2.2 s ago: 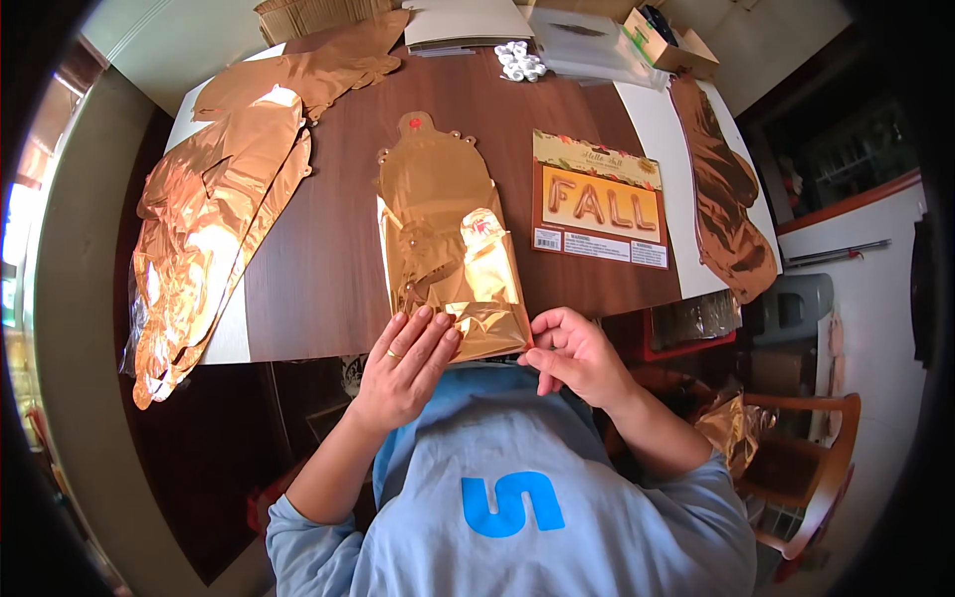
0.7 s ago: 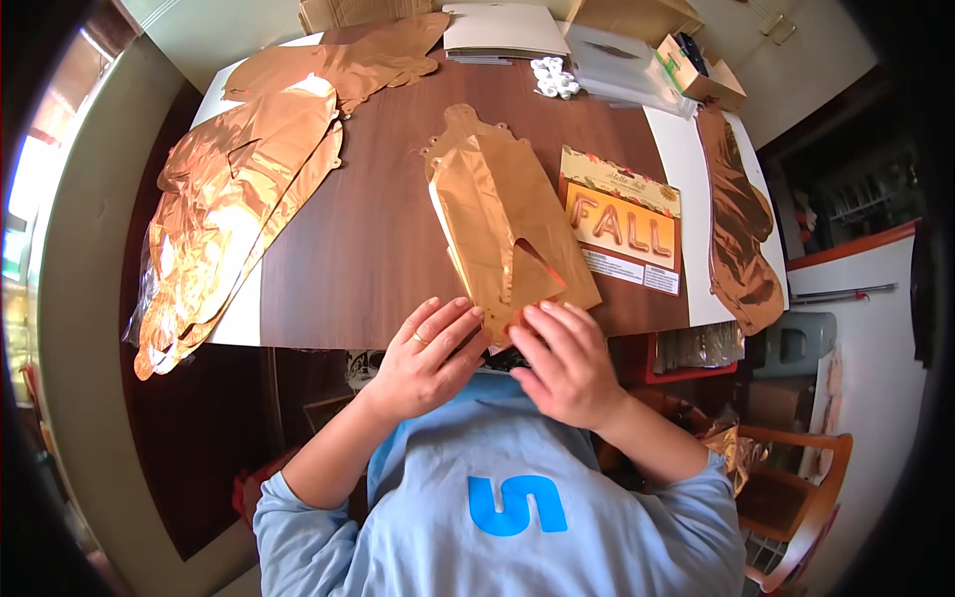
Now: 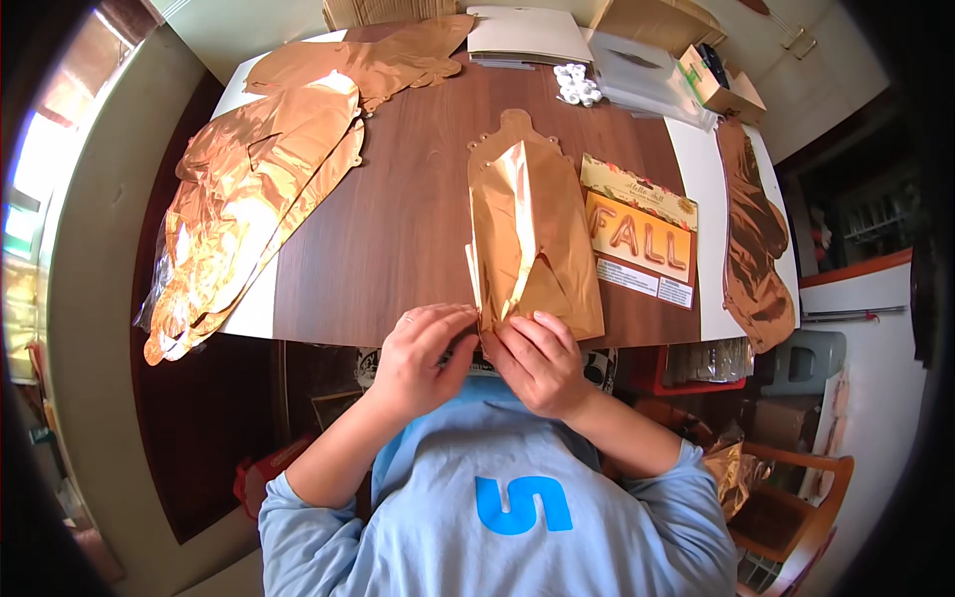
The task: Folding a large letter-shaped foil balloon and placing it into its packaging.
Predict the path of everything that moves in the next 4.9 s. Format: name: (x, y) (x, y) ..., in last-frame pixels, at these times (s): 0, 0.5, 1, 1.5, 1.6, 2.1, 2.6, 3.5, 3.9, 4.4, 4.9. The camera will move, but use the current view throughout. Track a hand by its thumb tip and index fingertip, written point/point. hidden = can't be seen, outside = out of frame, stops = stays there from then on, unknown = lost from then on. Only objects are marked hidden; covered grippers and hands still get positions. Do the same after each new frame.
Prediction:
gold foil letter balloon: (530, 236) (534, 236) (529, 226) (527, 218) (527, 218) (516, 218) (511, 217) (512, 224) (513, 217) stops
left hand: (473, 343)/(475, 320) (487, 296)/(465, 240) (482, 251)/(470, 197) (465, 235)/(464, 171) (466, 232)/(467, 169) (451, 244)/(468, 203) (464, 318)/(477, 280) (462, 323)/(474, 277) (461, 322)/(474, 274) (466, 297)/(464, 266) (499, 302)/(493, 238)
right hand: (497, 354)/(493, 334) (503, 359)/(494, 339) (499, 352)/(484, 330) (494, 356)/(479, 326) (493, 357)/(478, 324) (488, 357)/(472, 326) (487, 365)/(478, 323) (493, 379)/(516, 307) (463, 395)/(483, 315) (465, 394)/(469, 321) (468, 393)/(468, 326)

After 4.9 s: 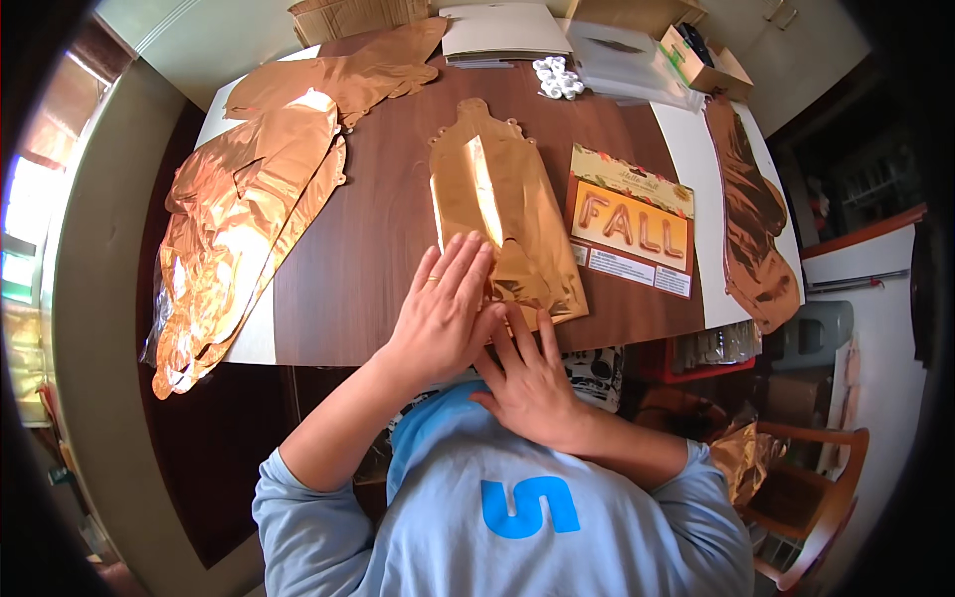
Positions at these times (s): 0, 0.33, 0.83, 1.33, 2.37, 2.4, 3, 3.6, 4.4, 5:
gold foil letter balloon: (501, 221) (500, 223) (498, 221) (495, 223) (493, 228) (496, 229) (512, 236) (453, 248) (530, 276) (503, 310)
FALL printed packaging card: (631, 221) (631, 221) (631, 221) (631, 221) (631, 221) (631, 221) (631, 221) (682, 253) (610, 328) (602, 350)
right hand: (475, 400)/(469, 335) (492, 390)/(492, 325) (495, 395)/(513, 320) (505, 384)/(532, 309) (483, 400)/(466, 338) (483, 400)/(467, 339) (518, 398)/(519, 336) (718, 337)/(717, 321) (616, 367)/(580, 355) (581, 409)/(574, 381)

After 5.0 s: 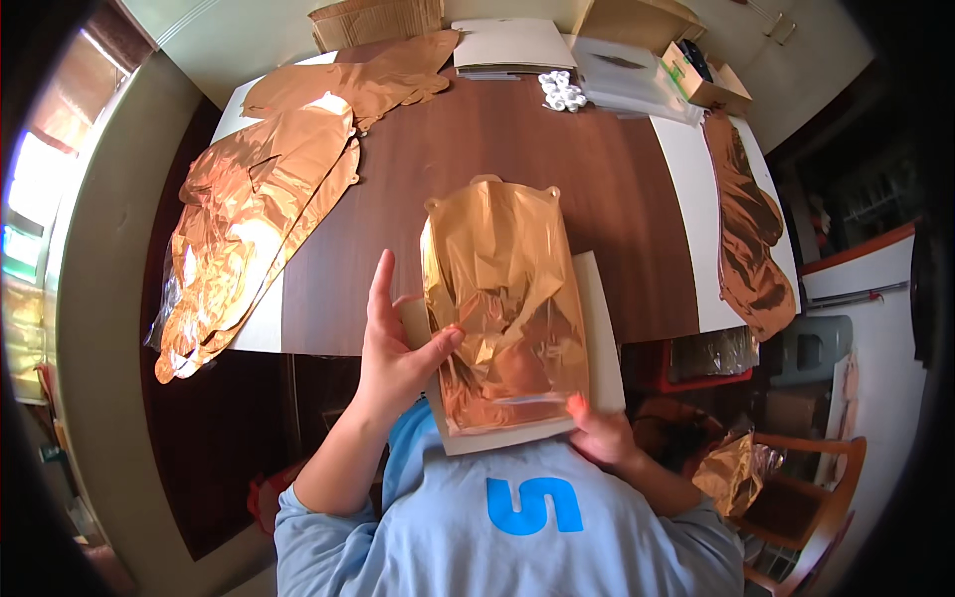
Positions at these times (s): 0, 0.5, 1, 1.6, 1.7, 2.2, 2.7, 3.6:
gold foil letter balloon: (503, 306) (530, 340) (533, 343) (532, 348) (531, 352) (529, 371) (537, 421) (552, 318)
FALL printed packaging card: (597, 346) (605, 393) (606, 402) (608, 406) (610, 410) (611, 425) (622, 442) (556, 383)
left hand: (460, 333)/(389, 254) (483, 367)/(444, 284) (487, 375)/(461, 278) (479, 388)/(490, 331) (472, 382)/(484, 337) (464, 388)/(472, 354) (465, 398)/(462, 397) (539, 348)/(529, 274)
right hand: (577, 405)/(570, 379) (588, 338)/(583, 283) (585, 313)/(583, 271) (590, 358)/(607, 269) (592, 356)/(616, 270) (589, 375)/(587, 347) (612, 407)/(628, 393) (601, 351)/(638, 302)

